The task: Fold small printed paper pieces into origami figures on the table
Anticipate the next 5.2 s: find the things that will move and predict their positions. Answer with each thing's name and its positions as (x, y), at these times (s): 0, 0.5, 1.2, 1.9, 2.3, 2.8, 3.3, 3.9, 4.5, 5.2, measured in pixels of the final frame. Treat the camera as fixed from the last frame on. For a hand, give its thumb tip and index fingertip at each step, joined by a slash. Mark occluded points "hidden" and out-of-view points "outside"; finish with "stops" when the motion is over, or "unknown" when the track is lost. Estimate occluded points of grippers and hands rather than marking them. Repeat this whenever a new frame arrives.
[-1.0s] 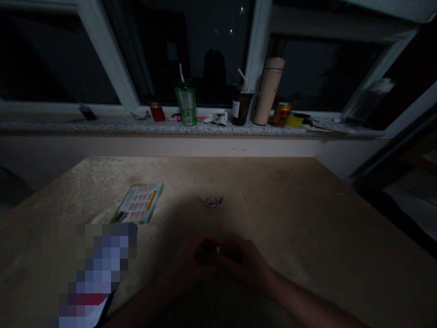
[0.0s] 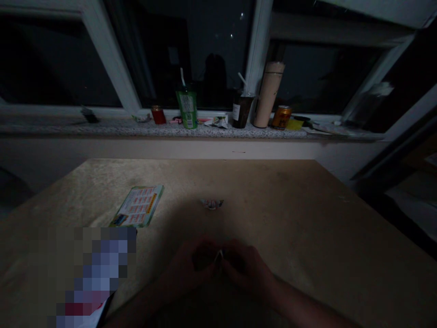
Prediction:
printed paper origami boat: (219, 255) (217, 253) (214, 247) (218, 255) (220, 251) (220, 253) (220, 256) (221, 257) (223, 266) (226, 261)
left hand: (213, 265)/(217, 247) (212, 261)/(218, 240) (218, 258)/(217, 236) (224, 272)/(220, 234) (222, 267)/(221, 257) (222, 266)/(218, 277) (220, 271)/(221, 278) (220, 272)/(222, 280) (226, 277)/(222, 292) (228, 279)/(231, 285)
right hand: (222, 264)/(216, 254) (222, 263)/(212, 247) (223, 260)/(211, 251) (215, 268)/(215, 253) (218, 261)/(225, 257) (220, 253)/(228, 265) (219, 257)/(226, 271) (220, 254)/(231, 270) (221, 253)/(228, 271) (213, 261)/(224, 278)

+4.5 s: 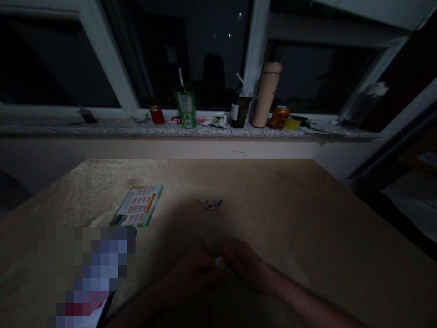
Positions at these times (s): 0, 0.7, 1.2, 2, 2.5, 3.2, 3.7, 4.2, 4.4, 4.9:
printed paper origami boat: (223, 264) (225, 260) (223, 252) (222, 260) (225, 256) (220, 267) (221, 267) (219, 266) (217, 262) (218, 250)
left hand: (225, 275)/(221, 290) (227, 277)/(230, 283) (226, 268)/(224, 281) (222, 264)/(221, 277) (216, 251)/(219, 268) (217, 258)/(219, 271) (225, 280)/(222, 282) (216, 256)/(221, 265) (215, 252)/(217, 261) (216, 251)/(219, 253)
right hand: (220, 252)/(227, 270) (213, 260)/(223, 276) (217, 254)/(227, 273) (217, 258)/(219, 280) (219, 267)/(221, 277) (219, 263)/(227, 279) (217, 260)/(225, 277) (219, 257)/(221, 267) (215, 267)/(221, 267) (217, 257)/(220, 258)

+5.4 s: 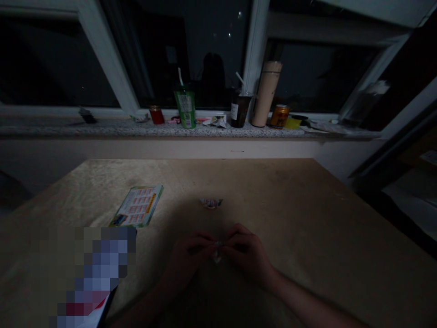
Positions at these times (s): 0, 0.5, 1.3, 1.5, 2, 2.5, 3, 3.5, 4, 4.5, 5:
printed paper origami boat: (217, 251) (217, 244) (218, 249) (216, 244) (217, 238) (223, 255) (217, 242) (213, 241) (216, 247) (218, 250) (218, 256)
left hand: (215, 247)/(217, 253) (208, 240)/(211, 239) (216, 260)/(216, 247) (212, 252)/(212, 243) (209, 249)/(211, 241) (217, 267)/(223, 259) (214, 251)/(207, 246) (211, 243)/(201, 241) (215, 249)/(210, 244) (219, 252)/(213, 267) (222, 259)/(217, 278)
right hand: (220, 249)/(221, 252) (226, 240)/(227, 244) (225, 239)/(226, 244) (228, 234)/(229, 238) (228, 241)/(223, 228) (220, 251)/(219, 249) (226, 239)/(222, 237) (227, 239)/(225, 239) (217, 254)/(219, 259) stops

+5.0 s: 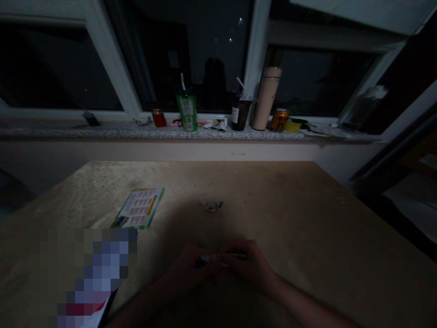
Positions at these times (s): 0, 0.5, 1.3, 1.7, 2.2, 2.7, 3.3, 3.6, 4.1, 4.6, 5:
printed paper origami boat: (218, 259) (218, 255) (224, 245) (225, 246) (225, 248) (224, 239) (223, 243) (220, 241) (220, 244) (219, 242) (224, 235)
left hand: (222, 261)/(217, 281) (221, 257)/(217, 278) (204, 238)/(217, 269) (208, 238)/(216, 265) (208, 236)/(217, 270) (205, 235)/(215, 259) (208, 236)/(216, 259) (205, 232)/(213, 260) (207, 230)/(213, 263) (205, 235)/(213, 255) (204, 238)/(212, 231)
right hand: (219, 256)/(221, 262) (221, 252)/(223, 262) (222, 246)/(225, 257) (220, 254)/(223, 261) (219, 254)/(225, 264) (226, 249)/(222, 237) (238, 234)/(222, 232) (237, 233)/(226, 232) (236, 230)/(237, 240) (233, 236)/(233, 237) (236, 230)/(235, 232)

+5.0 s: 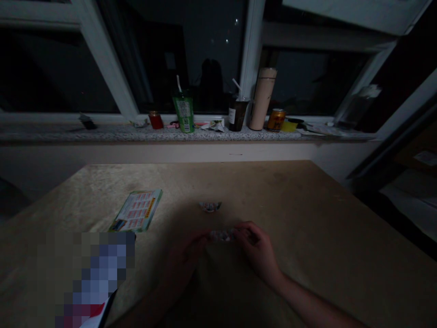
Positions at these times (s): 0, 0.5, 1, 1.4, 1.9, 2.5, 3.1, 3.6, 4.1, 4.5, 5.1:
printed paper origami boat: (223, 236) (226, 226) (233, 210) (233, 204) (230, 206) stops
printed calendar paper sheet: (137, 210) (137, 210) (137, 210) (137, 210) (137, 210) (137, 210) (137, 210) (137, 210) (137, 210) (138, 213) (147, 222)
left hand: (203, 239)/(211, 232) (211, 244)/(213, 225) (223, 229)/(222, 210) (229, 222)/(226, 206) (226, 224)/(222, 207) (221, 229)/(222, 211) (195, 257)/(206, 250) (177, 254)/(186, 249) (155, 236)/(161, 228) (156, 235)/(144, 222) (154, 243)/(157, 230)
right hand: (235, 231)/(234, 233) (238, 223)/(242, 224) (246, 208)/(243, 210) (245, 200)/(243, 203) (242, 203)/(239, 206) (243, 205)/(241, 203) (221, 225)/(217, 223) (188, 234)/(183, 233) (166, 234)/(153, 216) (160, 234)/(146, 217) (162, 238)/(152, 236)

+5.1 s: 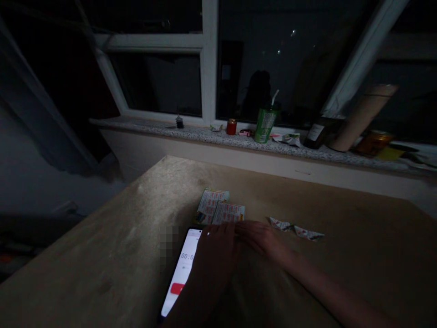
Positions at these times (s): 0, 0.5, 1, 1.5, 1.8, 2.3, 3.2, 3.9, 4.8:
printed calendar paper sheet: (228, 218) (254, 240) (289, 269) (318, 293) (325, 296) (317, 281) (304, 271) stops
left hand: (235, 241)/(235, 229) (252, 271)/(257, 251) (279, 311)/(283, 279) (299, 324)/(307, 301) (310, 326)/(312, 306) (291, 300)/(300, 268) (299, 319)/(313, 288) (301, 321)/(316, 283) (305, 324)/(315, 282)
right hand: (242, 238)/(231, 233) (276, 268)/(259, 257) (321, 314)/(299, 294) outside/(328, 319) outside/(335, 326) (328, 299)/(323, 301) (311, 274)/(300, 266) (311, 271)/(301, 264) (308, 267)/(303, 257)

